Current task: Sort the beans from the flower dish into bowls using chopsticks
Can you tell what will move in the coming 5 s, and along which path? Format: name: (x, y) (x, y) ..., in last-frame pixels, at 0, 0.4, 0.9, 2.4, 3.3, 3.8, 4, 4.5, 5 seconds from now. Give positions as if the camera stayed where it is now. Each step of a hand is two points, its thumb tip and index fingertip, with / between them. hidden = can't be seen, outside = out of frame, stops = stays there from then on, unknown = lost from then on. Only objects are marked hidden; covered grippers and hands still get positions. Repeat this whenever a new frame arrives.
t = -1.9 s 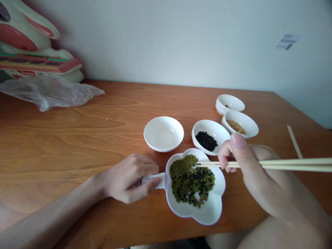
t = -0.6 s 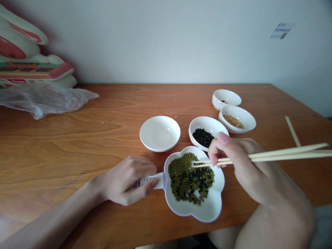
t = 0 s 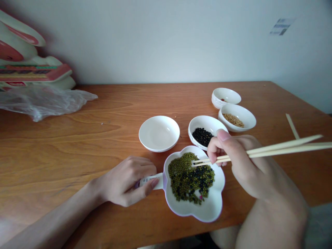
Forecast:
pair of wooden chopsticks: (256, 153) (265, 155) (264, 155) (259, 154) (282, 157) (271, 161) (273, 158) (278, 151) (267, 147)
right hand: (218, 134)/(219, 162) (230, 131)/(224, 165) (226, 134)/(222, 165) (220, 135)/(221, 166) (246, 127)/(229, 166) (224, 155)/(226, 159) (231, 148)/(234, 157) (243, 139)/(249, 161) (228, 141)/(235, 163)

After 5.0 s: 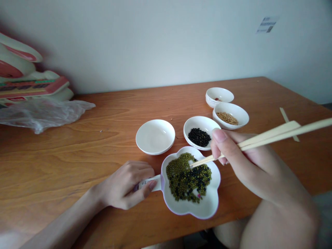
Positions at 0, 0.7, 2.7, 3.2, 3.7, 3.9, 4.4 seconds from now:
pair of wooden chopsticks: (250, 144) (233, 140) hidden (245, 154) (247, 154) (247, 153) (247, 158)
right hand: (215, 141)/(225, 161) (194, 142)/(212, 160) unknown

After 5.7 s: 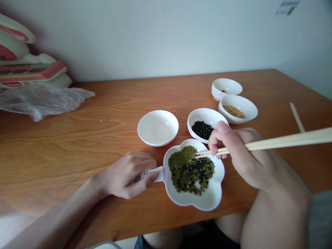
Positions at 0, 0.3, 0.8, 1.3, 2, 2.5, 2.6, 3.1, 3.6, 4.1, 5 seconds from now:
pair of wooden chopsticks: (259, 145) (267, 149) (294, 133) (316, 145) (257, 138) (257, 149) (258, 151) (255, 149) (252, 148) (252, 141) (256, 143)
black bean: (196, 154) (198, 152) (215, 114) hidden hidden hidden hidden hidden hidden hidden hidden
right hand: (217, 128)/(218, 156) (231, 126)/(226, 157) outside/(258, 129) outside/(260, 151) (236, 106)/(223, 154) (224, 127)/(221, 155) (225, 129)/(221, 156) (222, 131)/(217, 158) (213, 131)/(215, 158) (213, 128)/(215, 157) (217, 126)/(217, 156)

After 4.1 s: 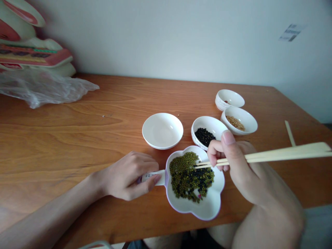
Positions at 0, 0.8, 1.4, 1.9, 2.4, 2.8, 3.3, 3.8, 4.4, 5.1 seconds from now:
pair of wooden chopsticks: (258, 157) (263, 159) (258, 156) (279, 159) (295, 165) (272, 165) (269, 166) (268, 165) (266, 164) (257, 163)
right hand: (222, 140)/(219, 167) (226, 138)/(221, 166) (222, 136)/(217, 166) (316, 126)/(249, 158) (325, 128)/(254, 165) (228, 142)/(223, 171) (229, 144)/(224, 171) (226, 143)/(222, 170) (226, 142)/(224, 172) (219, 142)/(220, 169)

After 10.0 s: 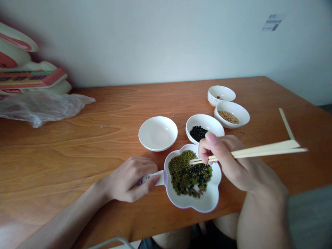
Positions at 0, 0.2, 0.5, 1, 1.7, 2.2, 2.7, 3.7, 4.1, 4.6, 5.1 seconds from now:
pair of wooden chopsticks: (245, 153) (249, 154) (255, 154) (252, 154) (249, 154) (246, 154) (247, 152) (275, 156) (255, 152) (247, 152) (246, 152)
right hand: (207, 137)/(211, 164) (210, 138)/(211, 163) (214, 138)/(216, 165) (211, 139)/(214, 164) (208, 139)/(213, 163) (206, 139)/(212, 163) (208, 137)/(212, 163) (286, 121)/(248, 160) (214, 137)/(215, 162) (209, 138)/(213, 162) (207, 138)/(212, 162)

